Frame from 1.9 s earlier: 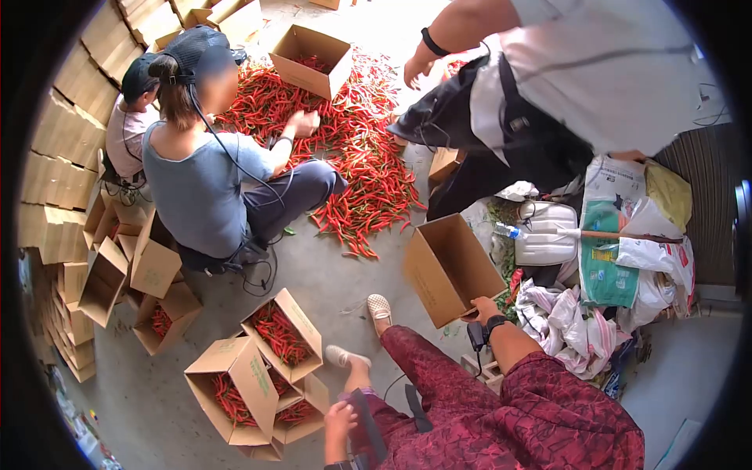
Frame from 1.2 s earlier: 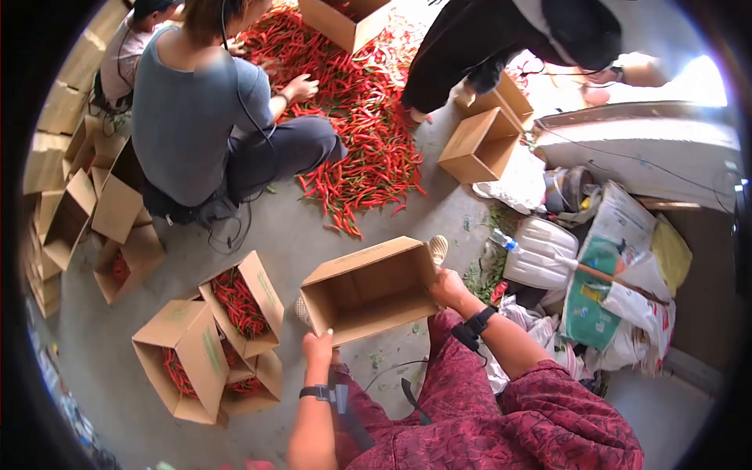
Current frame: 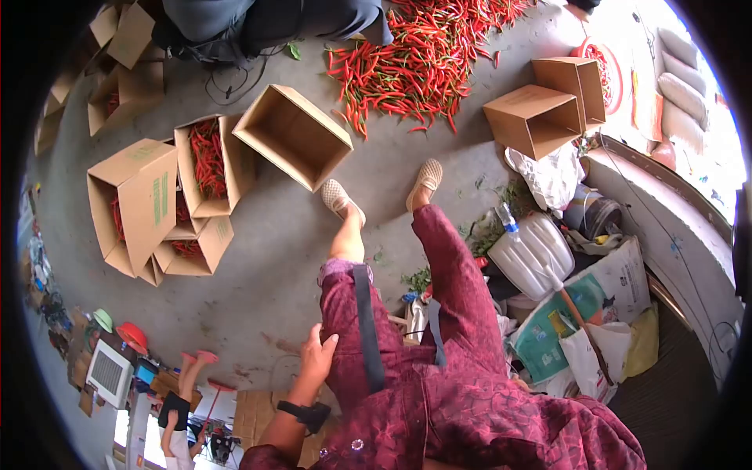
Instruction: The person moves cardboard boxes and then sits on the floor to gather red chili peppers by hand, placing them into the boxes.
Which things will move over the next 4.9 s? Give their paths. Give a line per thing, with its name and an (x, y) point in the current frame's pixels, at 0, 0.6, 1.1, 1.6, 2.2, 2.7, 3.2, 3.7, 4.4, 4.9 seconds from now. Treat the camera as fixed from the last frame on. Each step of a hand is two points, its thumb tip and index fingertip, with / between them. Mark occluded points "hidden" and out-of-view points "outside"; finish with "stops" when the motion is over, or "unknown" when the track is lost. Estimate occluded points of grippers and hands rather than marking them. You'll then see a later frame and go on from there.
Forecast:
bunch of red chili peppers: hidden hidden hidden hidden hidden (409, 65) (409, 72) (413, 79) (390, 99) (280, 143)
left hand: (338, 337)/(322, 322) (475, 311)/(470, 283) (411, 361)/(397, 353) (416, 129)/(411, 124) (357, 106)/(338, 110) (376, 73)/(371, 79) (392, 70)/(389, 71) (399, 83)/(396, 74) (383, 115)/(360, 92) (276, 158)/(265, 149)
right hand: (511, 384)/(518, 364) (578, 299)/(552, 304) (611, 326)/(605, 336) (495, 208)/(509, 205) (472, 42)/(478, 43) (439, 43)/(447, 33) (425, 64)/(416, 56) (427, 103)/(421, 65) (409, 138)/(393, 84) (302, 151)/(274, 147)

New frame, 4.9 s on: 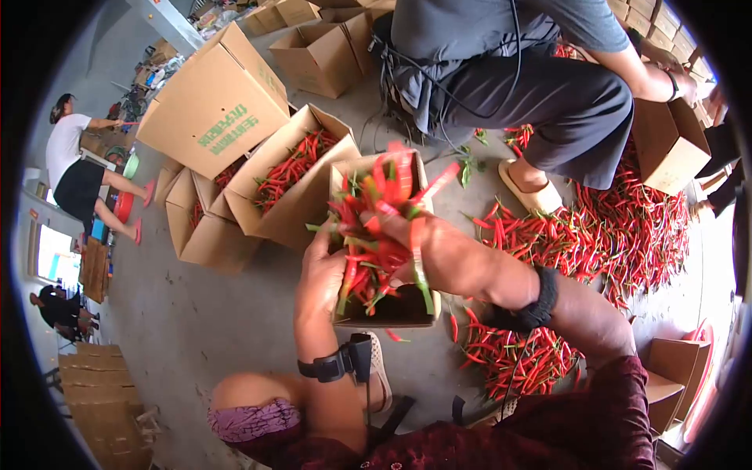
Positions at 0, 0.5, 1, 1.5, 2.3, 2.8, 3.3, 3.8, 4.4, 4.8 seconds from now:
open cardboard box: (383, 241) (383, 241) (383, 241) (383, 241) (383, 241) (383, 241) (383, 241) (383, 250) (447, 254) (447, 254)
bunch of red chili peppers: (378, 229) (411, 272) (411, 272) (411, 272) (411, 272) hidden hidden hidden hidden hidden
bunch of red chili peppers: hidden hidden (543, 353) (552, 340) (590, 284) (352, 226) (412, 267) (387, 274) (417, 266) (442, 258)
left hand: (351, 244)/(351, 218) (510, 359)/(503, 363) (519, 348)/(498, 328) (551, 323)/(544, 320) (596, 323)/(569, 274) (337, 242)/(308, 205) (409, 294)/(404, 279) (346, 321)/(332, 317) (488, 365)/(487, 338) (510, 367)/(518, 345)
right hand: (399, 269)/(371, 212) (560, 266)/(556, 264) (595, 342)/(591, 346) (571, 327)/(563, 318) (619, 321)/(622, 246) (375, 241)/(386, 158) (506, 263)/(494, 250) (483, 420)/(469, 417) (573, 375)/(588, 378) (539, 320)/(544, 310)

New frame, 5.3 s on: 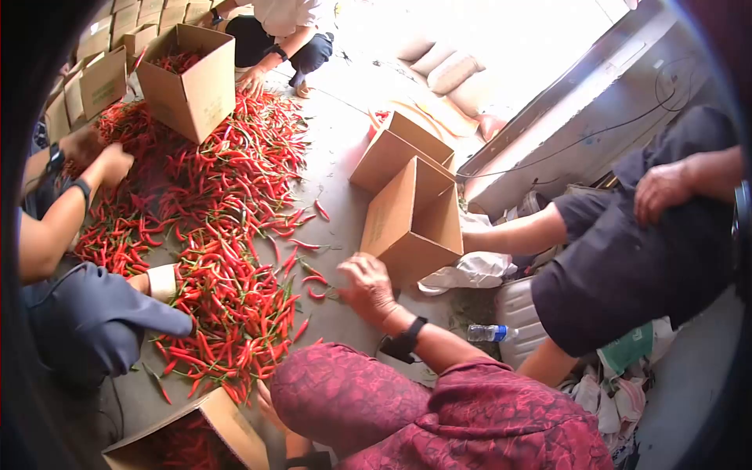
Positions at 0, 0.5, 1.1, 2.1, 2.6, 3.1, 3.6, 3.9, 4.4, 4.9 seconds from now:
empty cardboard box: (412, 221) (398, 212) (399, 222) (379, 224) (336, 210) (317, 208) stops
bunch of red chili peppers: hidden hidden hidden hidden hidden (232, 295) (211, 282) (208, 270) (244, 275) (191, 350)
left hand: (299, 389)/(280, 377) (299, 384)/(277, 368) (312, 385)/(294, 366) (298, 379)/(293, 369) (277, 369)/(263, 363) (203, 343)/(187, 365) (199, 298)/(197, 316) (214, 287)/(212, 290) (277, 309)/(249, 290) (210, 420)/(185, 394)
right hand: (342, 291)/(344, 267) (395, 229)/(397, 232) (411, 242)/(418, 242) (388, 255)/(389, 252) (338, 267)/(330, 248) (253, 254)/(257, 241) (227, 259)/(225, 255) (222, 272)/(214, 254) (276, 299)/(264, 255) (259, 364)/(216, 340)

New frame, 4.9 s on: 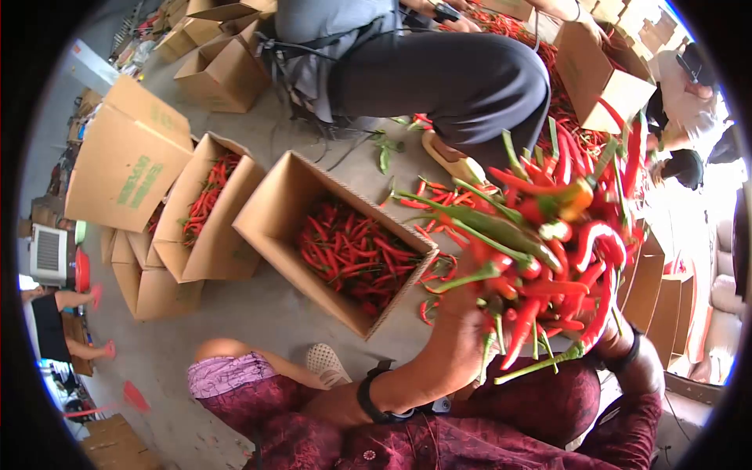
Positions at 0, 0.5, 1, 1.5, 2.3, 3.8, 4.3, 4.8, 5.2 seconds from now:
bunch of red chili peppers: (550, 241) (299, 224) (339, 248) (339, 248) (339, 248) hidden hidden hidden hidden
bunch of red chili peppers: hidden hidden hidden (483, 278) (480, 236) (404, 198) (325, 228) (344, 241) (344, 241)
left hand: (503, 283)/(503, 247) (321, 267)/(298, 233) (297, 283)/(280, 279) (382, 320)/(378, 320) (459, 264)/(445, 263) (385, 226)/(384, 199) (282, 239)/(255, 217) (250, 245)/(262, 238) (422, 330)/(415, 324)
right hand: (558, 305)/(538, 254) (345, 262)/(327, 230) (502, 232)/(496, 230) (530, 297)/(537, 301) (511, 175)/(518, 170) (415, 208)/(419, 150) (369, 257)/(345, 232) (382, 254)/(356, 243) (517, 278)/(531, 267)

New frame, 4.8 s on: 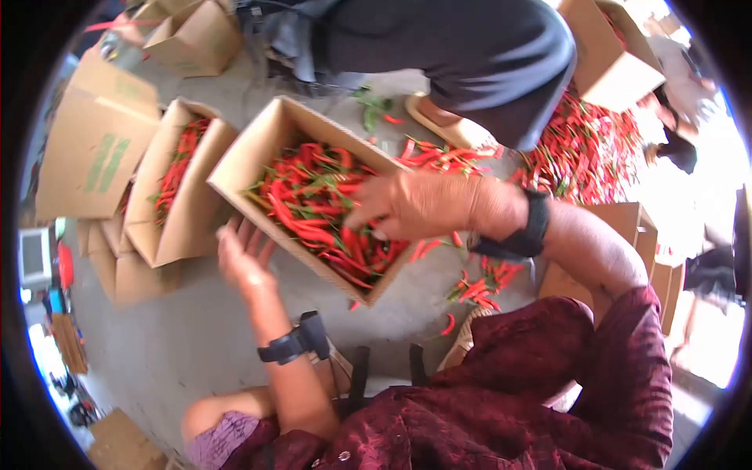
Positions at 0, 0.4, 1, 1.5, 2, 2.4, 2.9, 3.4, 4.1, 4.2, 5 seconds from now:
bunch of red chili peppers: hidden hidden hidden (538, 181) (528, 176) (518, 173) (546, 216) (579, 249) (306, 217) (310, 213) (295, 239)
left hand: (224, 231)/(237, 219) (416, 307)/(408, 302) (448, 207)/(425, 174) (482, 219)/(462, 202) (520, 179)/(493, 170) (524, 169)/(502, 169) (559, 242)/(547, 211) (584, 321)/(567, 254) (315, 242)/(302, 224) (330, 240)/(302, 218) (189, 237)/(172, 230)
right hand: (383, 240)/(352, 226) (515, 254)/(530, 243) (590, 150)/(606, 165) (578, 170)/(598, 176) (566, 167)/(567, 173) (540, 172)/(534, 165) (557, 244)/(562, 216) (596, 320)/(589, 231) (314, 213)/(296, 170) (310, 202)/(289, 167) (298, 223)/(270, 185)

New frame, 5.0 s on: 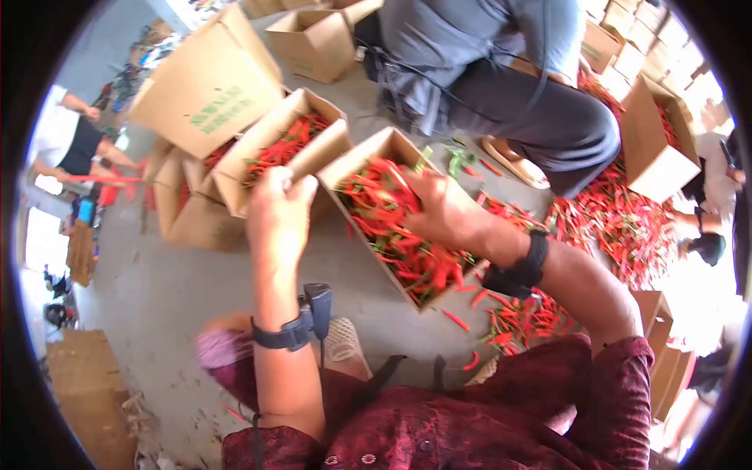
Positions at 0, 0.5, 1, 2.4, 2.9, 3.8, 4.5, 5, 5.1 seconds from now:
open cardboard box: (405, 219) (405, 219) (405, 216) (234, 280) (223, 268) (212, 248) (212, 248) hidden hidden
empty cardboard box: (650, 317) (650, 317) (650, 317) (650, 317) (650, 317) (650, 317) (650, 317) (650, 317) (635, 340)
green-printed cardboard box of chilies: (209, 85) (209, 85) (209, 85) (209, 85) (209, 85) (181, 85) (172, 85) (293, 40) (293, 40)
bunch of red chili peppers: (402, 223) (408, 218) (393, 215) (227, 276) (214, 267) (197, 247) (197, 247) hidden hidden
left hand: (315, 189)/(297, 180) (268, 203)/(268, 200) (334, 181)/(331, 179) (178, 299)/(187, 298) (251, 291)/(268, 284) (197, 281)/(214, 273) (216, 196)/(233, 184) (296, 181)/(312, 175) (317, 174)/(332, 172)
right hand: (413, 210)/(402, 177) (544, 259)/(544, 236) (489, 246)/(485, 243) (263, 230)/(276, 244) (259, 277)/(271, 264) (202, 62)/(203, 58) (213, 56)/(194, 33) (663, 276)/(665, 269) (674, 357)/(680, 357)

